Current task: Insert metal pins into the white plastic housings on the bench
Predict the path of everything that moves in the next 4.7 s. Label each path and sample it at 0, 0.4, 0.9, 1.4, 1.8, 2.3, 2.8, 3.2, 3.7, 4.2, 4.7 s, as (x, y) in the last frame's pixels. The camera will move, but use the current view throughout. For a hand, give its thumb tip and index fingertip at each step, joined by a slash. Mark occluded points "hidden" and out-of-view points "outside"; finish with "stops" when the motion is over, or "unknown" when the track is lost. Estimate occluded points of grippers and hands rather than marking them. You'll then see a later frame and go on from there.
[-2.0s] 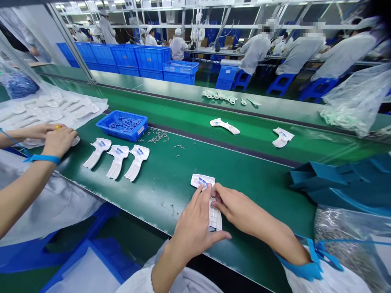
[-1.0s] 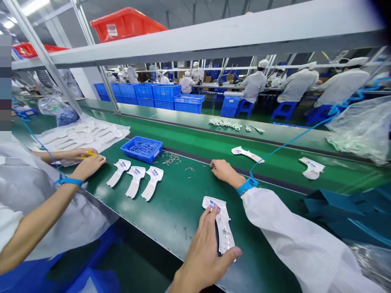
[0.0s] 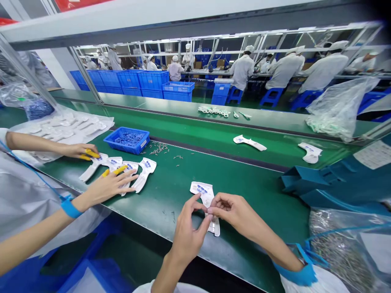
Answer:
white plastic housing with blue print: (208, 203) (206, 205) (206, 201) (206, 199) (206, 199) (205, 198) (204, 199) (204, 199) (209, 206) (245, 181) (251, 115)
left hand: (208, 215)/(201, 195) (210, 218)/(202, 196) (235, 236)/(214, 193) (233, 238)/(214, 192) (232, 237)/(214, 191) (232, 238)/(213, 191) (232, 238)/(214, 192) (232, 238)/(215, 193) (227, 234)/(218, 195) (217, 186)/(215, 170) (244, 132)/(243, 125)
right hand: (206, 209)/(210, 212) (211, 208)/(211, 212) (219, 211)/(223, 215) (217, 210)/(225, 212) (218, 209)/(227, 211) (217, 211)/(226, 210) (219, 212)/(226, 212) (218, 210)/(223, 212) (219, 199)/(222, 202) (237, 183)/(236, 186) (237, 180)/(235, 184)

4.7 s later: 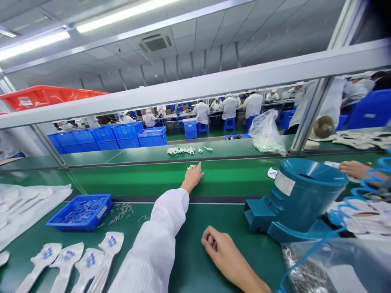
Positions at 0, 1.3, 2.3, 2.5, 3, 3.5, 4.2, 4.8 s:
white plastic housing with blue print: (192, 168) (197, 223) stops
white plastic housing with blue print: (108, 258) (130, 286) (163, 285) (158, 292) outside outside outside (175, 287)
white plastic housing with blue print: (87, 271) outside outside outside outside outside outside outside
white plastic housing with blue print: (65, 265) outside (116, 282) (110, 288) outside outside outside outside
left hand: (204, 174)/(202, 167) outside outside outside outside outside outside/(174, 276) outside/(172, 268)
right hand: (203, 239)/(204, 246) (152, 233)/(150, 218) (129, 233)/(131, 216) (149, 231)/(149, 214) (182, 222)/(180, 217) (126, 254)/(120, 261) outside/(176, 287) outside

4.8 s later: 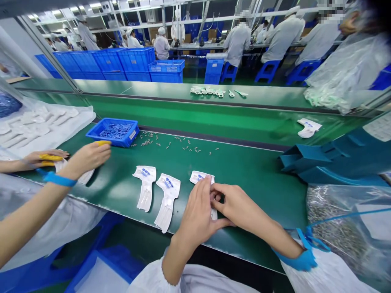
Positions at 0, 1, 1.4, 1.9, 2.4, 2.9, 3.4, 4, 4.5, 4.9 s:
white plastic housing with blue print: (208, 189) (208, 191) (208, 190) (206, 189) (206, 190) (207, 191) (231, 170) (245, 102) (270, 113) (270, 113)
left hand: (233, 219)/(210, 177) (236, 225)/(211, 177) (237, 228)/(212, 177) (237, 228)/(211, 177) (233, 225)/(209, 176) (225, 199)/(210, 172) (213, 169)/(203, 142) (248, 108)/(246, 103) (222, 142)/(223, 129) (174, 204)/(170, 182)
right hand: (213, 199)/(204, 198) (212, 155)/(208, 154) (218, 202)/(210, 198) (218, 199)/(213, 203) (212, 200)/(209, 193) (228, 159)/(224, 160) (234, 159)/(227, 159) (237, 157)/(229, 159) (229, 158)/(223, 150) (217, 149)/(213, 150)

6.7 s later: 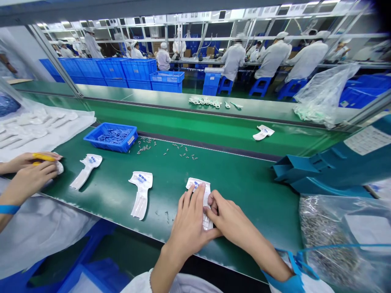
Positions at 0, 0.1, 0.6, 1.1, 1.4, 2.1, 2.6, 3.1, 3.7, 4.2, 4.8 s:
white plastic housing with blue print: (203, 201) (203, 201) (202, 203) (203, 202) (203, 203) (203, 203) (199, 202) (189, 190) (205, 182) (221, 164) (227, 118)
left hand: (223, 227)/(206, 187) (226, 231)/(206, 186) (225, 235)/(205, 186) (227, 236)/(205, 186) (227, 236)/(206, 186) (227, 236)/(205, 186) (217, 228)/(204, 189) (208, 184)/(203, 170) (201, 181)/(201, 166) (211, 157)/(204, 140) (238, 125)/(236, 120)
right hand: (207, 209)/(210, 209) (207, 208)/(210, 209) (198, 159)/(196, 160) (210, 211)/(210, 216) (209, 211)/(209, 216) (210, 212)/(210, 213) (209, 196)/(212, 197) (225, 170)/(224, 173) (226, 172)/(223, 174) (225, 171)/(222, 174) (226, 169)/(223, 170)

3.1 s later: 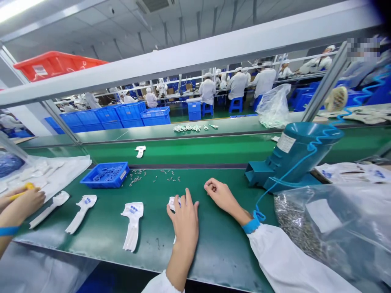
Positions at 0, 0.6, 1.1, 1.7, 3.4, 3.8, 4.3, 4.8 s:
white plastic housing with blue print: (175, 212) (186, 200) (189, 182) (203, 140) (226, 149) stops
white plastic housing with blue print: (133, 224) (133, 224) (133, 224) hidden hidden (190, 201) (190, 211) (188, 215)
left hand: (193, 202)/(188, 190) (184, 200)/(183, 187) (184, 177)/(179, 164) (214, 145)/(212, 141) unknown
right hand: (206, 186)/(206, 189) (206, 188)/(205, 191) (205, 188)/(204, 191) (208, 186)/(206, 187) (193, 205)/(195, 206) (198, 210)/(197, 207) (196, 210)/(194, 212) (193, 221)/(193, 227)

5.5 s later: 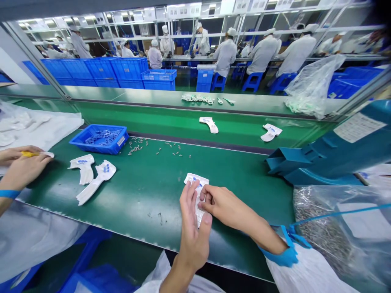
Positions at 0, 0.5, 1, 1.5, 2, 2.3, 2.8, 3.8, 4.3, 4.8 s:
white plastic housing with blue print: (198, 195) (197, 199) (193, 199) (194, 198) (194, 198) (194, 196) (194, 193) (194, 188) (192, 174) (199, 122)
left hand: (205, 209)/(190, 182) (199, 209)/(186, 182) (185, 210)/(179, 184) (188, 210)/(181, 185) (190, 209)/(183, 184) (192, 208)/(184, 184) (221, 175)/(207, 159) (212, 183)/(206, 162) (210, 169)/(210, 147) (218, 122)/(214, 103)
right hand: (201, 203)/(203, 204) (194, 161)/(189, 158) (199, 195)/(200, 198) (201, 207)/(204, 214) (201, 207)/(204, 212) (201, 207)/(204, 202) (229, 164)/(226, 165) (231, 165)/(226, 165) (231, 165)/(226, 165) (234, 162)/(227, 164)

